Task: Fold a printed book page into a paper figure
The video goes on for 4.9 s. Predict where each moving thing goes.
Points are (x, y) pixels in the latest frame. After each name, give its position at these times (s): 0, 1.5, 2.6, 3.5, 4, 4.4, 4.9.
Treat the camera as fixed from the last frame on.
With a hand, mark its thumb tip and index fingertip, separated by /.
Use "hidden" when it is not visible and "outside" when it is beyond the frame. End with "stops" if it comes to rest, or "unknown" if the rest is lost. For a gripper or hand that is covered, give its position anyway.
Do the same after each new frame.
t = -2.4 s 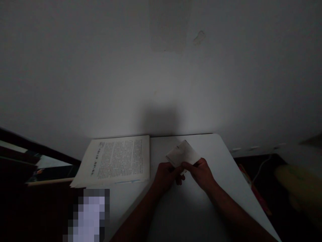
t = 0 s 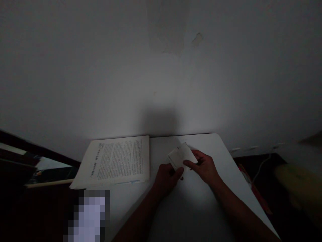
folded book page: (182, 157) (181, 165) (179, 169) (180, 168) (183, 167) (184, 167) (184, 169)
left hand: (183, 169)/(181, 179) (173, 167)/(170, 163) (167, 169)/(170, 167) (175, 151)/(176, 151) (180, 170)/(180, 161) (180, 171)/(179, 162) (180, 170)/(182, 160)
right hand: (185, 162)/(185, 154) (181, 172)/(178, 152) (185, 180)/(178, 162) (185, 181)/(179, 163) (184, 176)/(187, 158) (188, 174)/(187, 166) (194, 169)/(191, 170)

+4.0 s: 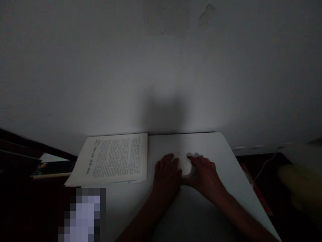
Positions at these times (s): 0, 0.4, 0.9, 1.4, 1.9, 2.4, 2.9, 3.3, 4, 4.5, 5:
folded book page: (182, 167) (183, 167) (183, 170) (184, 171) (184, 171) (183, 171) (183, 171) (182, 171) (183, 170) (183, 170) (182, 175)
left hand: (179, 171)/(179, 161) (179, 172)/(179, 162) (179, 171)/(182, 160) (180, 171)/(184, 163) (179, 171)/(184, 164) (180, 172)/(184, 164) (187, 178)/(193, 172) (186, 178)/(193, 171) (187, 179)/(193, 173) (185, 178)/(193, 173) (177, 169)/(184, 167)
right hand: (184, 177)/(187, 158) (187, 175)/(187, 166) (194, 170)/(191, 170) (193, 167)/(190, 166) (184, 157)/(182, 157) (185, 156)/(184, 156) (196, 166)/(194, 166) (192, 162)/(190, 162) (178, 151)/(177, 152) (175, 150)/(175, 148) (189, 169)/(187, 166)

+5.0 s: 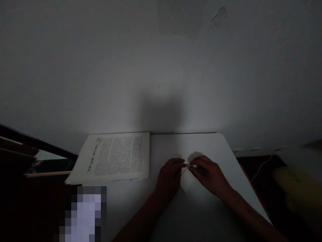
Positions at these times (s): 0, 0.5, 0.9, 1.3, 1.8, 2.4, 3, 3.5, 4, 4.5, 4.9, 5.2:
folded book page: (185, 173) (181, 170) (179, 171) (178, 172) (180, 171) (182, 170) (185, 169) (186, 166) (186, 159) stops
left hand: (180, 168)/(187, 166) (178, 176)/(180, 168) (172, 176)/(170, 169) (168, 167)/(171, 169) (176, 157)/(177, 158) (181, 155)/(181, 154) (184, 159)/(180, 157) (185, 156)/(179, 160) (189, 160)/(185, 158) (188, 158)/(184, 157) (189, 158)/(186, 159) (190, 159)/(187, 159)
right hand: (191, 168)/(190, 165) (183, 185)/(184, 176) (184, 186)/(185, 177) (184, 186)/(184, 178) (184, 185)/(184, 178) (184, 185)/(184, 177) (188, 178)/(190, 159) (191, 170)/(193, 152) (198, 158)/(197, 155) (199, 159)/(199, 152) (200, 157)/(200, 157) (200, 156)/(200, 158)

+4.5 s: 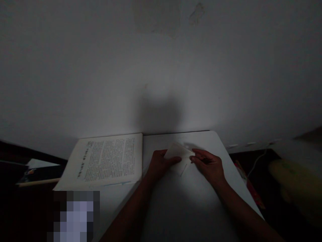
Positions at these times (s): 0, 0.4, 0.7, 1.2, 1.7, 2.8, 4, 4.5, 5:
folded book page: (179, 159) (179, 159) (180, 160) (185, 165) (191, 170) (181, 158) (188, 165) (189, 165) (179, 157)
left hand: (181, 158)/(178, 157) (182, 158)/(179, 159) (182, 159)/(180, 159) (181, 157)/(183, 159) (187, 165)/(190, 160) (174, 151)/(176, 150) (181, 162)/(187, 157) (180, 163)/(188, 159) (170, 154)/(173, 150)
right hand: (191, 158)/(192, 151) (192, 156)/(193, 156) (192, 156)/(193, 157) (193, 158)/(193, 158) (194, 159)/(194, 160) (194, 157)/(189, 154) (195, 156)/(192, 160) (194, 157)/(193, 165) (187, 166)/(189, 175)

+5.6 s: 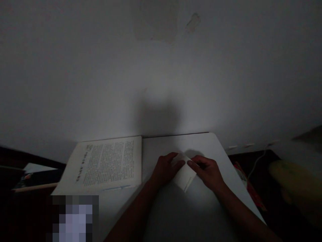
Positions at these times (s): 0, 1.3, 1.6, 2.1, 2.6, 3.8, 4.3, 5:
folded book page: (183, 172) (179, 178) (176, 184) (175, 188) (175, 187) (171, 191) stops
left hand: (183, 162)/(182, 158) (187, 187)/(182, 166) (178, 202)/(175, 177) (178, 209)/(175, 182) (176, 200)/(173, 191) (160, 184)/(159, 181) stops
right hand: (189, 163)/(188, 165) (181, 170)/(187, 185) (182, 176)/(189, 189) (183, 193)/(178, 181) (181, 193)/(177, 183) (176, 177)/(179, 180) stops

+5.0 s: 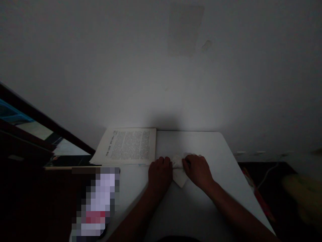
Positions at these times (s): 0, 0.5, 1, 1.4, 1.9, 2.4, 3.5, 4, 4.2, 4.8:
left hand: (170, 163)/(169, 164) (176, 164)/(176, 159) (176, 164)/(177, 156) (177, 166)/(177, 156) (176, 166)/(176, 157) (171, 166)/(170, 159) (179, 165)/(175, 157) (179, 165)/(175, 156) (180, 165)/(176, 156) (180, 160)/(180, 159)
right hand: (184, 160)/(186, 164) (184, 160)/(186, 164) (184, 160)/(186, 163) (184, 160)/(186, 164) (184, 160)/(186, 163) (184, 160)/(186, 164) (184, 160)/(186, 164) (182, 161)/(181, 158) (182, 161)/(182, 159) (185, 160)/(186, 157)

